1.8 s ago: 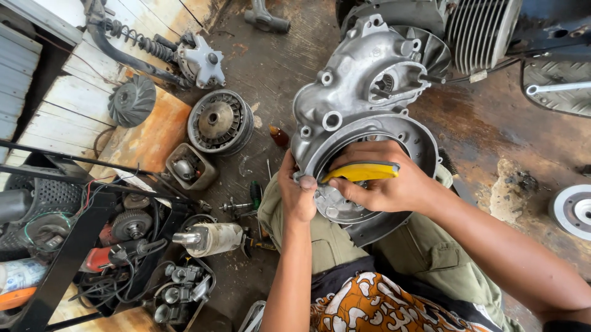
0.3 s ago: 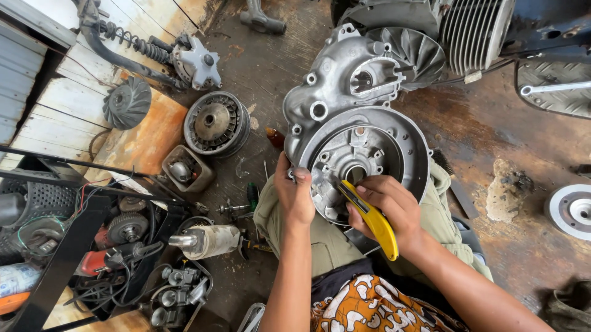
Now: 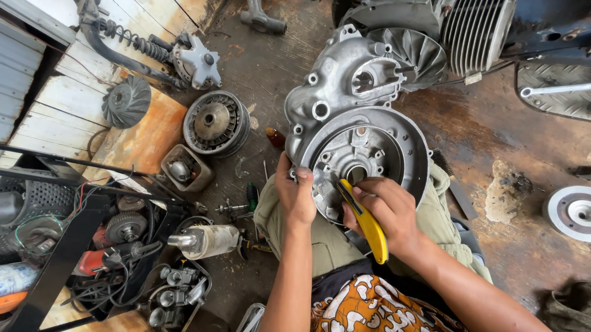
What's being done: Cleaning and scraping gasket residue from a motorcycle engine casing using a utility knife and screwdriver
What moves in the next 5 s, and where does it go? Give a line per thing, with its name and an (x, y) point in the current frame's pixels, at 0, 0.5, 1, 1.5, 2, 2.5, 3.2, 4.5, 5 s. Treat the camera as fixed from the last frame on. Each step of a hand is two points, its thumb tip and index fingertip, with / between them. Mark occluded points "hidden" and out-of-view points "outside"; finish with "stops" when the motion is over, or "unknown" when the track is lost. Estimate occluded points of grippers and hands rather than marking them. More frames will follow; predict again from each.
yellow utility knife: (366, 221) (358, 223) (363, 223) (372, 224) (372, 222) (375, 217) (381, 208) (358, 221) (358, 221)
right hand: (345, 200)/(355, 194) (342, 197)/(351, 198) (348, 196)/(356, 199) (351, 203)/(361, 198) (349, 201)/(354, 194) (351, 200)/(357, 188) (353, 196)/(360, 185) (337, 201)/(346, 192) (335, 200)/(343, 192)

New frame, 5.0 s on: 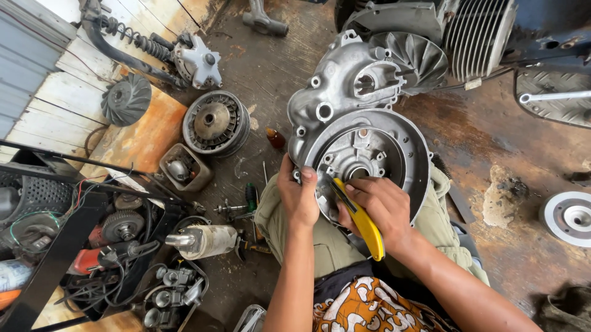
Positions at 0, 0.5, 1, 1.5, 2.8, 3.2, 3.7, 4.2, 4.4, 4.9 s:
silver engine casing: (356, 134) (357, 132) (357, 133) (358, 134) (302, 232) (221, 193) (172, 164) (241, 152) (298, 142) (441, 124)
yellow utility knife: (361, 219) (371, 212) (378, 202) (374, 205) (406, 179) (372, 67) (310, 77) (364, 147) (374, 160) (405, 193)
left hand: (319, 166)/(312, 147) (318, 167)/(312, 149) (320, 166)/(314, 147) (320, 168)/(313, 151) (266, 268)/(266, 239) (215, 208)/(193, 187) (177, 142)/(142, 150) (237, 135)/(218, 147) (305, 115)/(280, 130) (462, 134)/(433, 116)
right hand: (339, 199)/(346, 191) (348, 198)/(340, 185) (353, 198)/(345, 182) (351, 197)/(342, 182) (386, 196)/(375, 182) (360, 106)/(341, 94) (319, 102)/(318, 93) (362, 167)/(366, 156) (393, 175)/(393, 162) (529, 132)/(527, 138)

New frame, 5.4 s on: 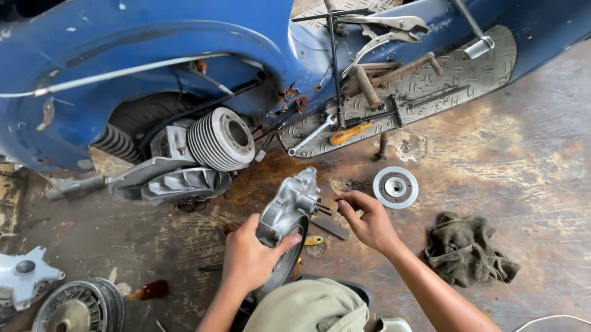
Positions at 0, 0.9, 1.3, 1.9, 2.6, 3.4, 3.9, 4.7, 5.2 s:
silver engine casing: (284, 226) (292, 215) (279, 220) (252, 258) (176, 291) (171, 300) outside outside outside
left hand: (297, 239)/(272, 232) (307, 238)/(282, 230) (294, 237)/(270, 233) (250, 256)/(235, 249) (120, 298)/(135, 293) (148, 326)/(140, 326) outside outside outside
right hand: (340, 205)/(335, 202) (328, 196)/(324, 189) (312, 194)/(310, 182) (286, 237)/(297, 205) (183, 286)/(200, 262) (166, 296)/(186, 272) outside/(98, 293) (234, 287)/(235, 281) (239, 273)/(249, 267)

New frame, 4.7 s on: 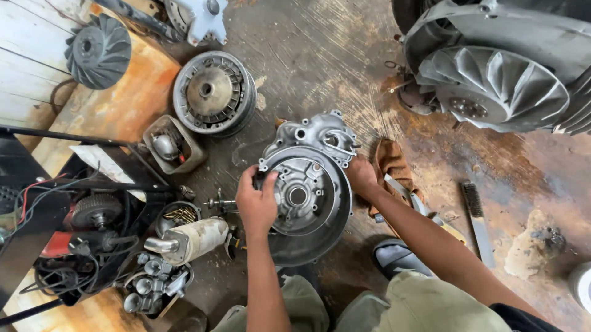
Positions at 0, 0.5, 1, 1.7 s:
silver engine casing: (305, 184) (320, 184) (333, 163) (333, 165)
left hand: (278, 173)/(261, 167) (292, 173)/(281, 170) (305, 151)/(299, 151) (305, 155)/(298, 154)
right hand: (347, 171)/(353, 168) (375, 170)/(382, 172) (369, 152)/(377, 152) (372, 157)/(378, 157)

